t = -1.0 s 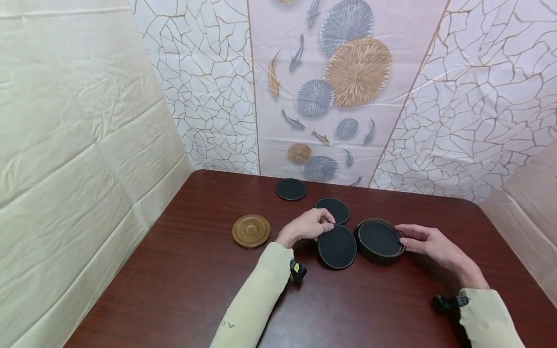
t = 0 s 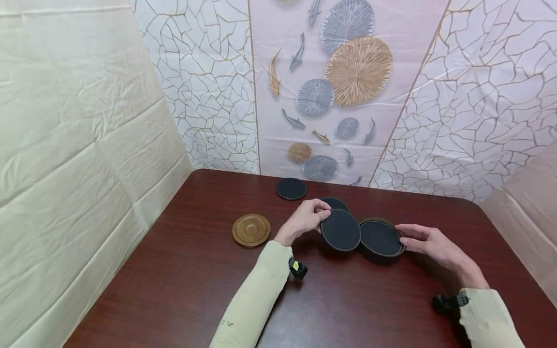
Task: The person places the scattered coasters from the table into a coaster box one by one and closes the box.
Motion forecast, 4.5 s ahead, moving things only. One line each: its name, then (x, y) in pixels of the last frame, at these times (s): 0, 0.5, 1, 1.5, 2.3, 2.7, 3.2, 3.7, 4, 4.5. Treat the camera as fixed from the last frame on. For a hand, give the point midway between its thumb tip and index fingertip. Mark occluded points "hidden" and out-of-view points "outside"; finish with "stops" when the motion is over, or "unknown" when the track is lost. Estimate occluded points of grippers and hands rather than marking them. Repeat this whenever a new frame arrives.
round black coaster: (340, 230) (344, 225) (349, 220) (358, 220) (373, 229) (378, 233) (382, 236) stops
left hand: (335, 211) (336, 208) (340, 206) (348, 206) (361, 215) (364, 220) (367, 224) (366, 227) (366, 225) (357, 217)

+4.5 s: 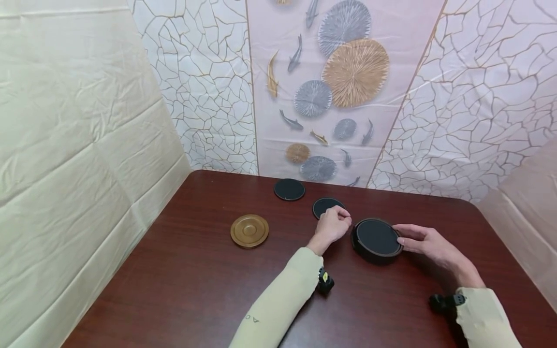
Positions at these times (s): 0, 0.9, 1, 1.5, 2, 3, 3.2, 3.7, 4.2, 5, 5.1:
round black coaster: (289, 189) (289, 189) (289, 189) (289, 189) (289, 189) (290, 190) (293, 194) (299, 201) (301, 203) stops
left hand: (355, 217) (322, 196) (318, 195) (303, 193) (288, 192) (286, 193) (287, 196) (292, 201) (292, 200) (295, 195) (295, 194)

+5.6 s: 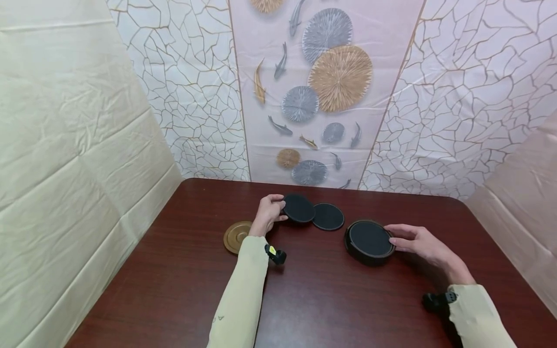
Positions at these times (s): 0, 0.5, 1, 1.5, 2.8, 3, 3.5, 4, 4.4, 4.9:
round black coaster: (298, 208) (305, 208) (319, 213) (333, 218) (361, 231) (365, 232) (367, 234) stops
left hand: (290, 198) (295, 199) (309, 203) (323, 208) (350, 218) (351, 219) (353, 223) (355, 227) (356, 230) (349, 222)

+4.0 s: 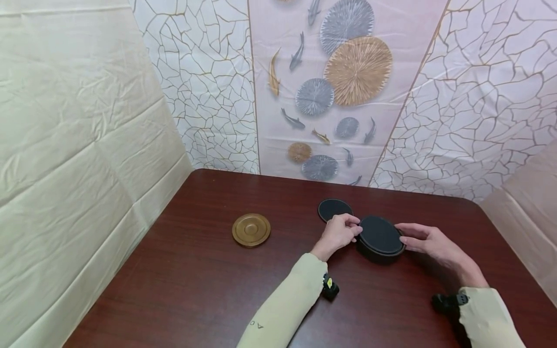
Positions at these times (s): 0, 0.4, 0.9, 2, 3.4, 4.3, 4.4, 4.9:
left hand: (365, 225) (367, 228) (360, 219) (332, 203) (327, 211) (328, 205) stops

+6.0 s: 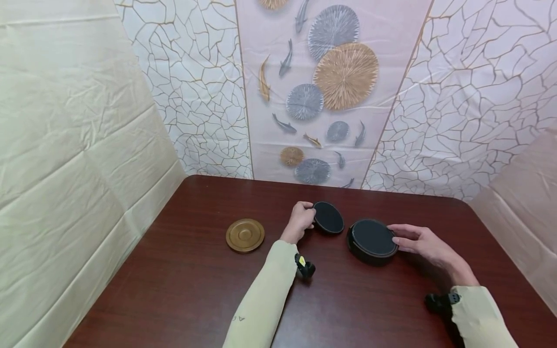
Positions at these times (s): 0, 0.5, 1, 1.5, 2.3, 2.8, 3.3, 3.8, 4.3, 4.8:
round black coaster: (328, 217) (329, 215) (341, 216) (353, 221) (365, 229) (369, 233) (372, 234) stops
left hand: (319, 206) (319, 205) (329, 207) (341, 210) (351, 219) (354, 225) (357, 228) (359, 231) (359, 230) (349, 224)

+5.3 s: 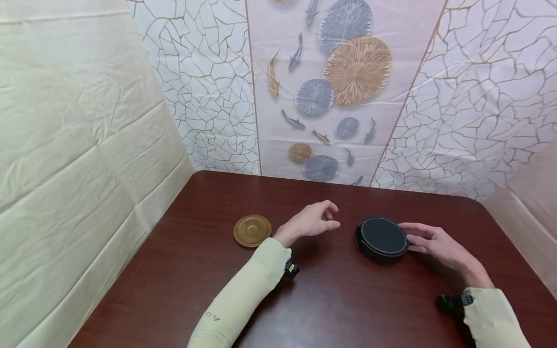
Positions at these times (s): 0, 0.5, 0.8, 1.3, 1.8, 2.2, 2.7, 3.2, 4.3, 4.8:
round brown wooden lid: (252, 231) (252, 231) (252, 231) (252, 231) (252, 231) (252, 231) (252, 230) (253, 230) (258, 225) (270, 222)
left hand: (343, 218) (319, 222) (298, 218) (267, 213) (256, 218) (254, 222) (254, 222) (253, 221) (264, 206) (274, 202)

